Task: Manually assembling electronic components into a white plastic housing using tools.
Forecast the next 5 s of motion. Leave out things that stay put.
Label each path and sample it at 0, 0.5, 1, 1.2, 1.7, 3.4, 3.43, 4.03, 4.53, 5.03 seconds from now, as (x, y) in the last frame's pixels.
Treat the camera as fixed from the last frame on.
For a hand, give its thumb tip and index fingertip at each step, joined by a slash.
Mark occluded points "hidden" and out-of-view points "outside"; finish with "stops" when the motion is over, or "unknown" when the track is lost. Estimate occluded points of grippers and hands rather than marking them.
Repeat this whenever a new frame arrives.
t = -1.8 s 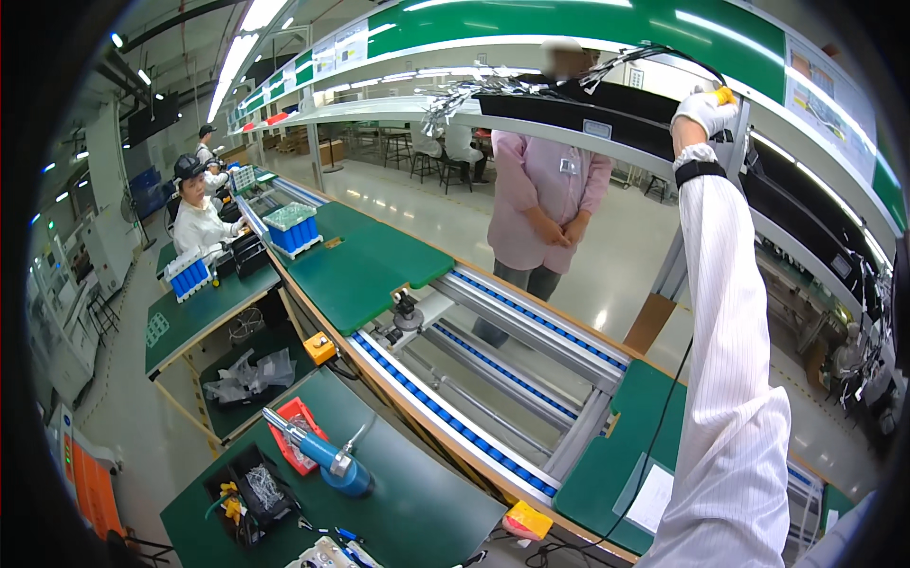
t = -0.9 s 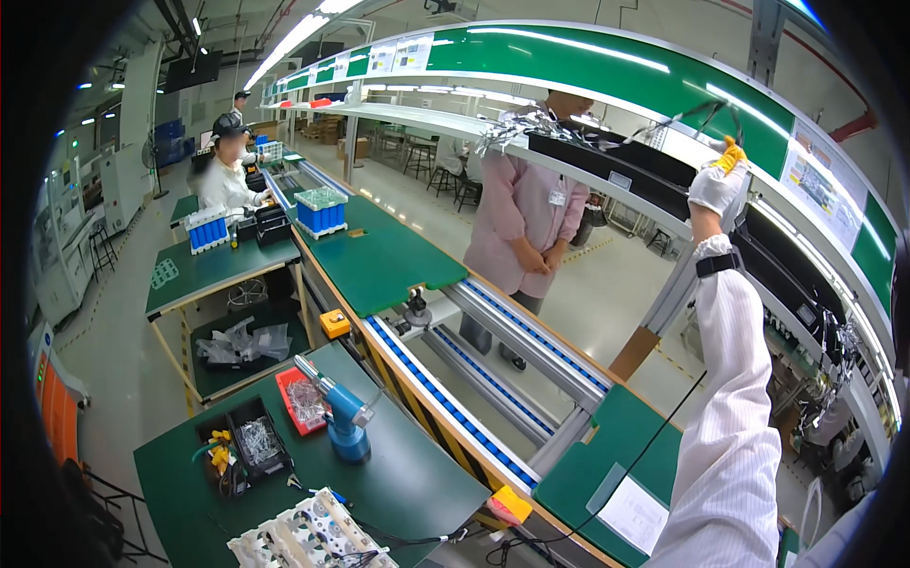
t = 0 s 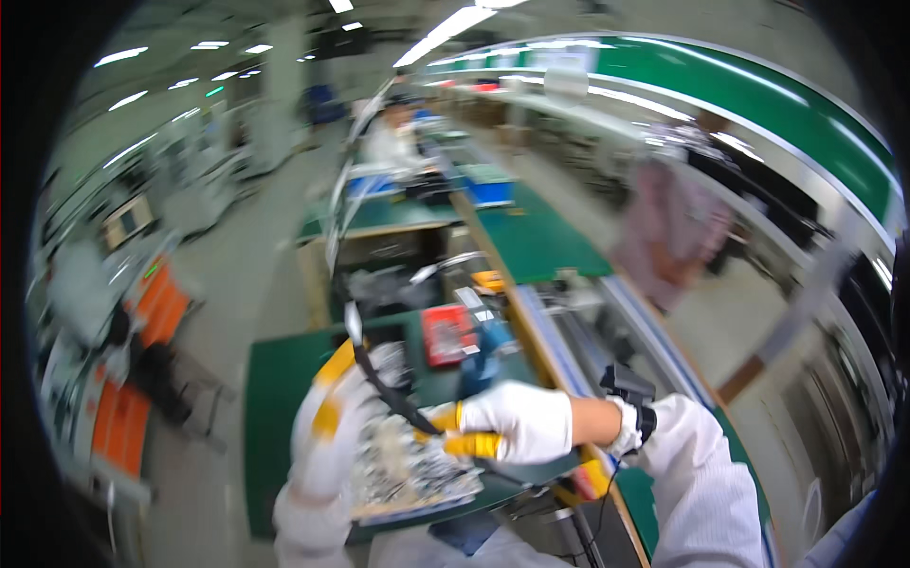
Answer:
black wire harness with metal terminals: (402, 408) (343, 420) (387, 399) (404, 398) (432, 407) (446, 404) (446, 404) (443, 406) (447, 417) (429, 417)
left hand: (340, 375)/(359, 342) (292, 362)/(323, 325) (370, 380)/(393, 358) (389, 397)/(398, 372) (366, 440)/(374, 433) (401, 402)/(413, 401) (401, 400)/(412, 402) (391, 420)/(402, 413) (399, 436)/(406, 444) (401, 436)/(409, 451)
right hand: (466, 446)/(460, 437) (358, 433)/(356, 443) (397, 395)/(401, 410) (409, 378)/(412, 380) (441, 388)/(440, 382) (473, 407)/(456, 405) (472, 407)/(455, 406) (463, 406)/(449, 405) (461, 413)/(453, 414) (436, 446)/(434, 433)

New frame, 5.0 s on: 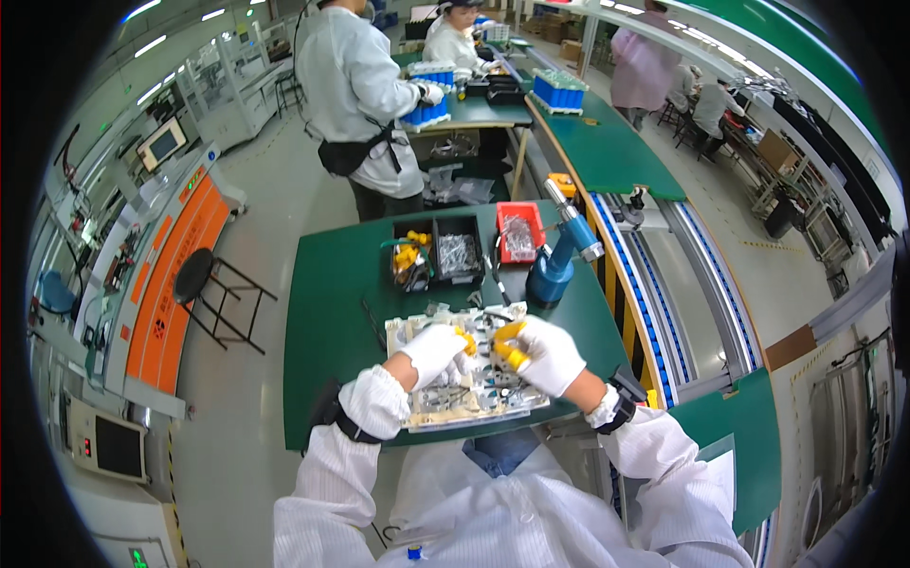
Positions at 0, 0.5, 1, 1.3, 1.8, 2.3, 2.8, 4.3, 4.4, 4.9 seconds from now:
left hand: (464, 340)/(470, 357) (466, 338)/(454, 314) (467, 345)/(455, 321) (474, 349)/(461, 322) (485, 347)/(458, 317) (461, 353)/(448, 330) (464, 354)/(443, 329) (472, 345)/(460, 320) stops
right hand: (503, 354)/(502, 339) (502, 355)/(499, 347) (505, 356)/(502, 350) (512, 356)/(504, 346) (473, 260)/(475, 257) (447, 260)/(448, 257) (448, 249)/(451, 246) (493, 354)/(497, 340) (496, 356)/(497, 344) (507, 331)/(515, 315)

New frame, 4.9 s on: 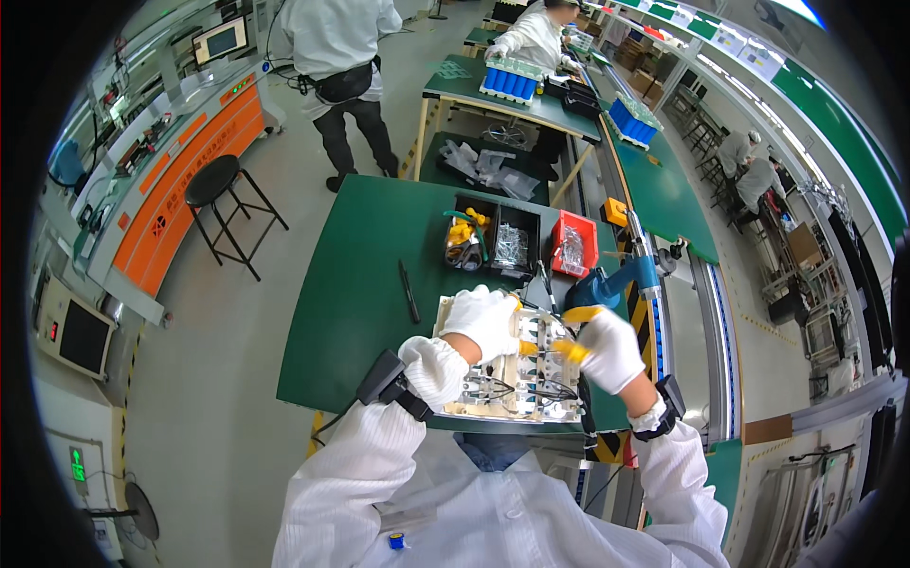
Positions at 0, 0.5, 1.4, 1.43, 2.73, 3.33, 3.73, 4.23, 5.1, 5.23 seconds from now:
black wire harness with metal terminals: (547, 314) (562, 316) hidden hidden (565, 331) (555, 335) (558, 327) (569, 333) (565, 318) (556, 326)
blue pneumatic rivet gun: (621, 280) (633, 268) (625, 350) (623, 350) (615, 284) (599, 270) (642, 301) (640, 326) (644, 307) (644, 307)
left hand: (514, 343)/(508, 311) (530, 346)/(523, 313) (533, 343)/(520, 311) (533, 343)/(521, 311) (517, 349)/(505, 319) (519, 352)/(494, 316) (517, 348)/(499, 310) (527, 334)/(524, 302) stops
right hand: (562, 340)/(572, 326) (628, 254)/(626, 247) (600, 358)/(582, 355) (599, 357)/(582, 357) (593, 251)/(595, 248) (587, 246)/(590, 249) (625, 274)/(625, 270) (628, 299)/(629, 295) (562, 332)/(569, 321) (555, 335)/(562, 326)

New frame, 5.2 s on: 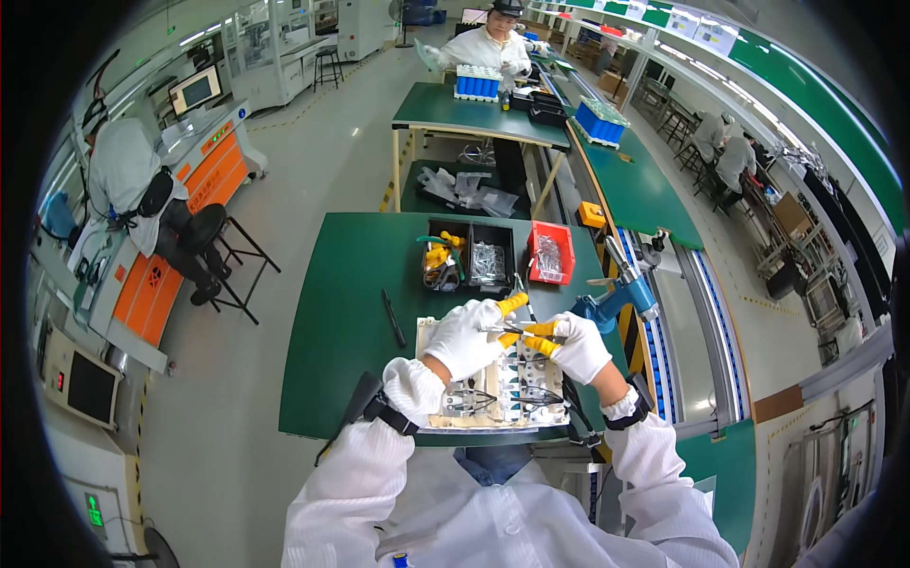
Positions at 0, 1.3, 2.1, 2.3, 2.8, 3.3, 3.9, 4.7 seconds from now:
black wire harness with metal terminals: (530, 332) (530, 327) (528, 328) (530, 318) (539, 336) (539, 334) (528, 327) (513, 322)
left hand: (507, 340)/(502, 316) (503, 338)/(501, 322) (495, 333)/(494, 318) (490, 318)/(487, 306) (487, 266)/(487, 261) (486, 275)/(484, 274) (492, 257)/(490, 252) (474, 327)/(472, 317)
right hand: (531, 341)/(537, 331) (531, 341)/(524, 341) (525, 340)/(524, 329) (530, 332)/(531, 325) (529, 345)/(535, 337) (532, 346)/(539, 337) (527, 340)/(528, 333) (517, 336)/(515, 326)

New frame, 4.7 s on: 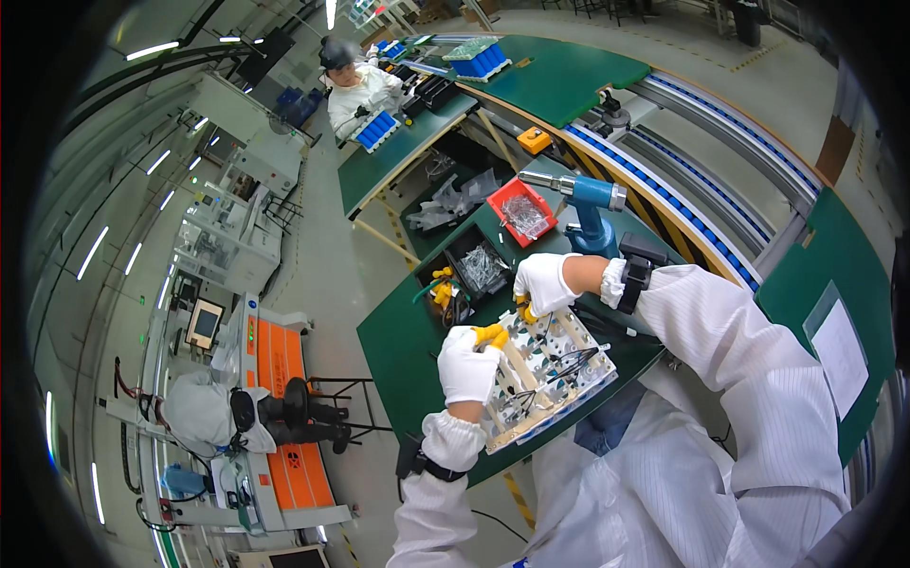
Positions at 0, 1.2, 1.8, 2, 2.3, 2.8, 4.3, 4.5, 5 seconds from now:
black wire harness with metal terminals: (522, 307) (550, 293) (536, 298) (527, 301) (529, 298) (537, 295) (517, 308) (533, 299) (547, 299)
blue pneumatic rivet gun: (589, 212) (589, 212) (578, 204) (578, 237) (572, 242) (567, 232) (552, 260) (565, 217) (569, 199)
left hand: (493, 339)/(486, 331) (513, 340)/(507, 340) (536, 340)/(531, 341) (535, 339)/(527, 338) (537, 336)/(532, 337) (541, 332)/(537, 331) (509, 339)/(502, 335) (518, 334)/(511, 331) (542, 359)/(537, 350)
right hand: (533, 316)/(529, 306) (563, 270)/(570, 265) (553, 243)/(555, 255) (550, 285)/(553, 279) (546, 289)/(538, 280) (555, 281)/(551, 275) (543, 297)/(546, 280) (552, 255)/(551, 255) (537, 198)/(541, 192)

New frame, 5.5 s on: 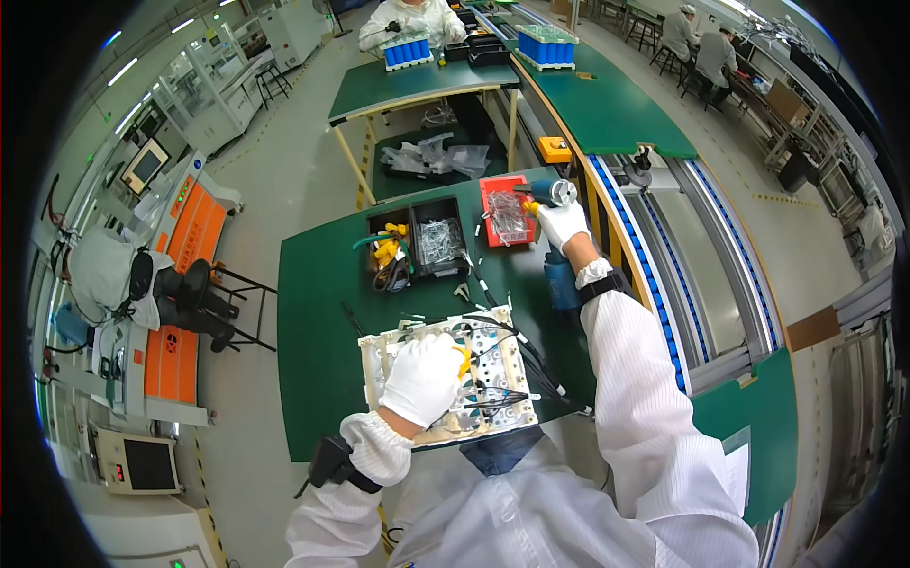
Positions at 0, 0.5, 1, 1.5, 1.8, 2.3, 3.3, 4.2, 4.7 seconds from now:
black wire harness with metal terminals: (505, 327) (499, 323) (496, 320) (512, 331) (516, 326) (540, 329) (546, 337) (457, 334) (457, 337)
blue pneumatic rivet gun: (559, 224) (596, 272) (581, 266) (568, 261) stops
left hand: (453, 373)/(451, 365) (457, 372)/(457, 362) (437, 346)/(432, 315) (440, 354)/(439, 350) (407, 356)/(412, 341) (402, 351)/(404, 341) (408, 347)/(411, 332) (401, 356)/(400, 342) (408, 357)/(408, 355)
right hand: (536, 208)/(540, 204) (576, 245)/(571, 234) (556, 245)/(563, 237) (533, 335)/(534, 336) (528, 322)/(537, 316) (578, 352)/(585, 342) (584, 346)/(594, 339) (449, 346)/(440, 343) (451, 346)/(440, 345)

